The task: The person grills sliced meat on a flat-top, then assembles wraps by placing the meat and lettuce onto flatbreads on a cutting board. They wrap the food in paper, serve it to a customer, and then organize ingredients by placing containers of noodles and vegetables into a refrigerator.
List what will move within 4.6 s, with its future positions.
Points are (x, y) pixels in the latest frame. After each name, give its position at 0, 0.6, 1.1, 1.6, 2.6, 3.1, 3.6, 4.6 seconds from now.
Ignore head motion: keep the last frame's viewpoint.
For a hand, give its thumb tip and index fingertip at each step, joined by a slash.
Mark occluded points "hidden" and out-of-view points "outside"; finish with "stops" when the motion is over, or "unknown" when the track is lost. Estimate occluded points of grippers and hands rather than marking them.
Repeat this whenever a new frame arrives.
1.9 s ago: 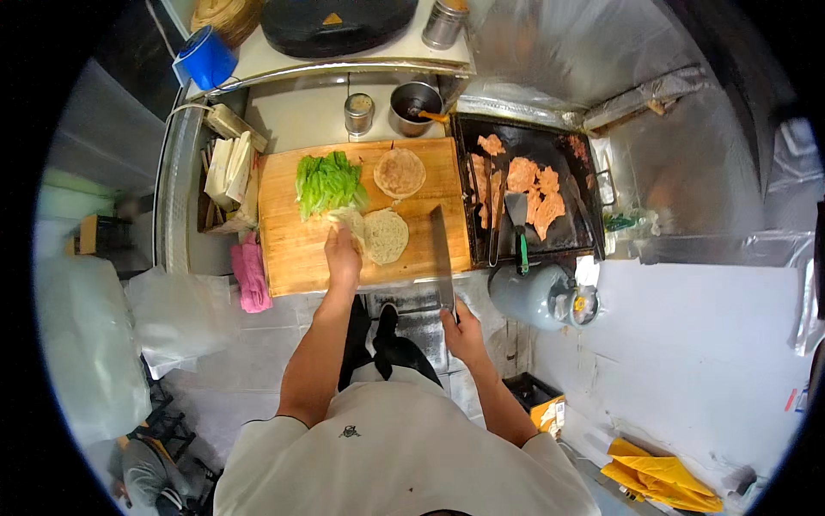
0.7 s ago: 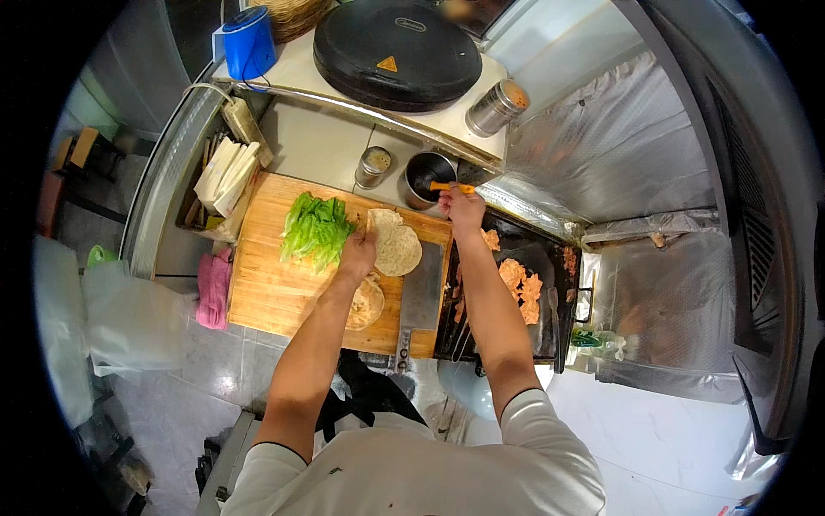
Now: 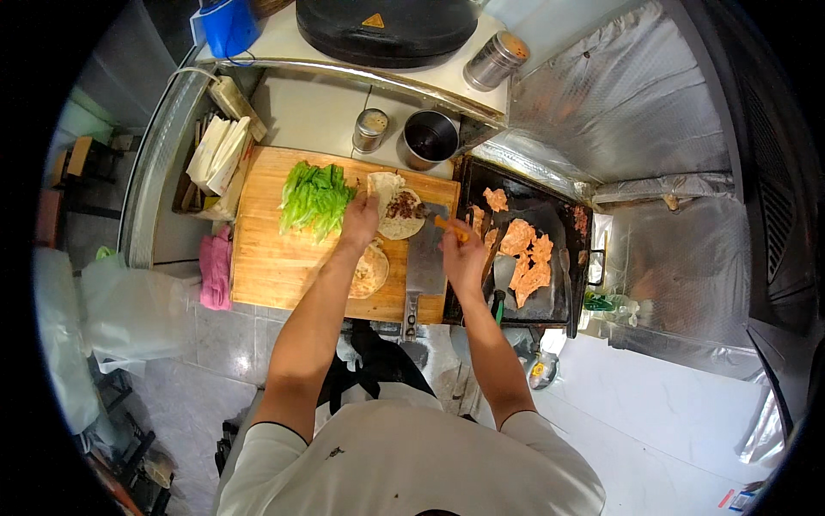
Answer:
round split flatbread: (367, 272) (363, 264) (361, 258) (361, 257) (363, 256) (370, 261) stops
orange-handled sauce brush: (446, 223) (454, 149) (420, 251) (393, 309) (453, 146) stops
metal tongs: (489, 258) (489, 258) (489, 258) (489, 258) (487, 252) (534, 290) (548, 295) (535, 259)
green-handled spatula: (500, 284) (500, 284) (500, 284) (500, 284) (500, 284) (500, 284) (503, 287) (480, 307)
portion of grilled meat slices: (481, 230) (481, 230) (481, 230) (481, 230) (481, 230) (481, 230) (481, 230) (497, 258)
left hand: (375, 192)/(374, 193) (372, 281)/(363, 257) (339, 266)/(344, 261) (340, 266)/(345, 269) (346, 263)/(342, 252) (421, 321)/(421, 315) (494, 313)/(486, 331) (474, 343)/(452, 335)
right hand: (447, 231)/(448, 224) (455, 148)/(454, 148) (438, 243)/(430, 242) (390, 302)/(389, 289) (466, 259)/(499, 234) (519, 314)/(514, 313) (544, 317)/(537, 317) (539, 277)/(535, 279)

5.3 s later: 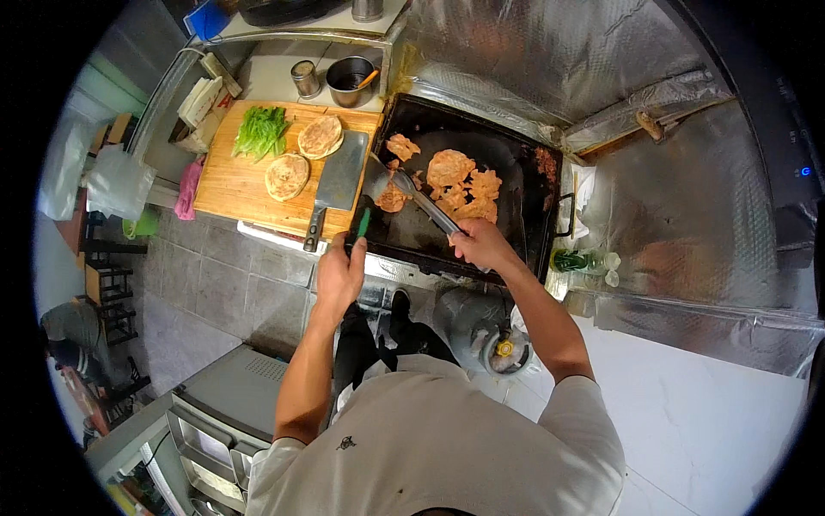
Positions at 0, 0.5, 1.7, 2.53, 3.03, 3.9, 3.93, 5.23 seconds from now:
metal tongs: (427, 205) (427, 178) (446, 227) (426, 222) (414, 211) (413, 201) (409, 200) (500, 260)
green-handled spatula: (369, 200) (364, 210) (373, 203) (372, 206) (363, 239) (383, 208) stops
portion of grilled meat slices: (394, 191) (397, 185) (399, 190) (391, 189) (396, 175) (418, 159) (417, 158) (313, 181)
left hand: (361, 241)/(348, 237) (355, 248)/(345, 245) (364, 238)/(352, 237) (361, 244)/(348, 240) (346, 269)/(348, 282) (284, 182)/(283, 174) (283, 182)/(283, 175) (398, 302)/(399, 300)
right hand: (455, 235)/(455, 243) (451, 207)/(448, 209) (462, 257)/(459, 264) (444, 251)/(442, 260) (432, 238)/(430, 246) (433, 256)/(438, 254) (427, 257)/(431, 256) (494, 293)/(486, 298)

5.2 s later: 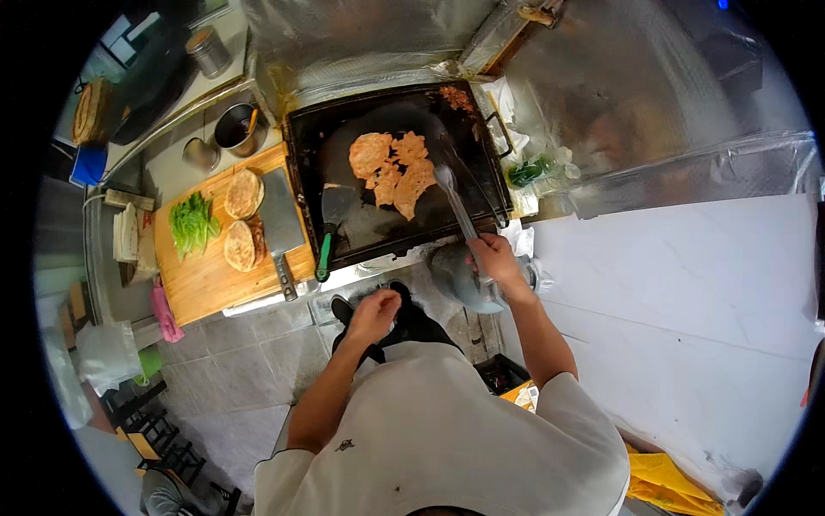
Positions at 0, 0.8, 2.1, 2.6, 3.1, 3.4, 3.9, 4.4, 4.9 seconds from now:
metal tongs: (459, 212) (409, 191) (408, 167) (402, 210) (391, 146) (395, 171) (393, 166) (447, 183) (448, 197)
green-handled spatula: (331, 224) (331, 224) (332, 220) (319, 216) (331, 211) (312, 195) (345, 157) (351, 182) (375, 198)
portion of grilled meat slices: (394, 170) (394, 170) (383, 152) (398, 177) (392, 184) (389, 178) (384, 179) (404, 177) (411, 172)
left hand: (393, 296)/(393, 294) (384, 262)/(393, 263) (327, 260)/(313, 249) (319, 261)/(309, 232) (321, 248)/(320, 217) (297, 221)/(299, 198) (330, 170)/(333, 154) (344, 198)/(343, 179) (365, 224)/(366, 203)
right hand: (471, 242)/(467, 249) (425, 209)/(418, 218) (429, 188)/(427, 195) (438, 229)/(446, 223) (422, 176)/(424, 172) (419, 194)/(426, 198) (408, 187)/(417, 186) (458, 212)/(467, 215) (467, 236)/(472, 235)

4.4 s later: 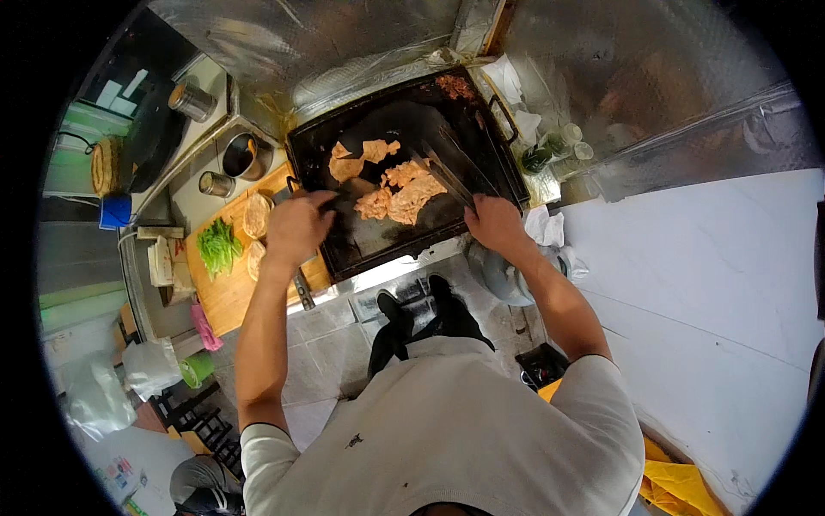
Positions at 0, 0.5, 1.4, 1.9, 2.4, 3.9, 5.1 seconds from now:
metal tongs: (449, 182) (453, 196) (397, 204) (400, 201) (410, 222) (453, 192) (436, 174)
green-handled spatula: (342, 197) (367, 209) (349, 255) (333, 237) (339, 246) (372, 229) (383, 175)
portion of grilled meat slices: (393, 184) (399, 179) (378, 173) (363, 186) (375, 187) (378, 183) (387, 169)
left hand: (335, 215)/(333, 196) (359, 237)/(359, 216) (338, 283)/(336, 262) (326, 268)/(323, 250) (331, 271)/(330, 252) (373, 247)/(374, 226) (376, 198)/(373, 180)
right hand: (463, 211)/(475, 213) (476, 235)/(482, 233) (427, 233)/(429, 229) (439, 230)/(445, 221) (438, 243)/(446, 238) (474, 217)/(485, 215) (458, 199)/(469, 201)

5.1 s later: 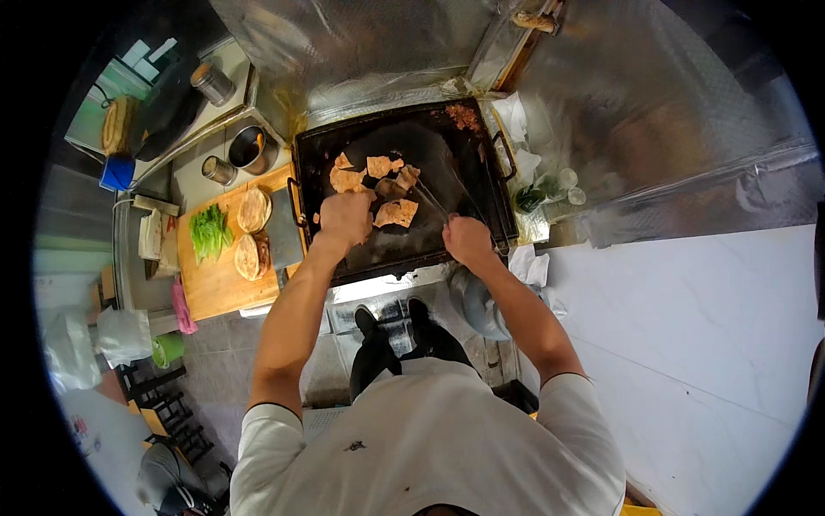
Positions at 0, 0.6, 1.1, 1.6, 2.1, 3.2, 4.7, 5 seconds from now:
metal tongs: (429, 200) (440, 233) (392, 230) (377, 199) (365, 243) (406, 225) (377, 237) (382, 213)
green-handled spatula: (379, 193) (314, 243) (302, 237) (297, 233) (288, 224) (305, 219) (314, 233) (318, 241)
portion of grilled meat slices: (383, 188) (367, 197) (350, 201) (347, 204) (354, 199) (350, 205) (347, 205) (352, 169)
left hand: (368, 215)/(368, 197) (314, 254)/(311, 244) (300, 266)/(308, 262) (304, 263)/(308, 260) (291, 257)/(300, 253) (304, 252)/(314, 250) (318, 259)/(324, 257) (325, 281)/(320, 262)
right hand: (447, 228)/(457, 231) (457, 264)/(461, 266) (414, 247)/(415, 255) (397, 214)/(405, 223) (397, 269)/(406, 268) (427, 251)/(432, 261) (400, 257)/(398, 265) (405, 248)/(414, 243)

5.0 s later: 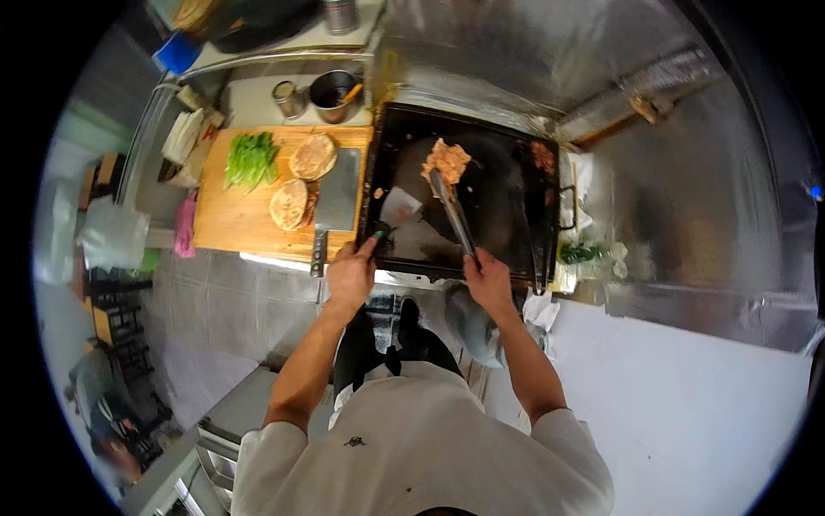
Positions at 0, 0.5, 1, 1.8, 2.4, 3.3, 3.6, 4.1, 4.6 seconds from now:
metal tongs: (455, 217) (442, 223) (340, 188) (462, 190) (417, 221) (402, 231) (336, 228) (466, 195) (334, 234)
portion of grilled meat slices: (446, 163) (431, 169) (327, 145) (327, 159) stops
left hand: (371, 259)/(372, 239) (335, 147)/(324, 143) (292, 135)/(299, 135) (301, 156)/(302, 149) (297, 196)/(297, 184) (276, 197)/(278, 183) (268, 199)/(269, 183) (283, 196)/(284, 182) (270, 194)/(273, 183)
right hand: (466, 258)/(473, 256) (456, 266)/(462, 269) (352, 216)/(350, 225) (463, 212)/(462, 222) (433, 254)/(433, 264) (416, 258)/(417, 268) (365, 265)/(370, 271) (462, 227)/(472, 230) (358, 260)/(362, 252)

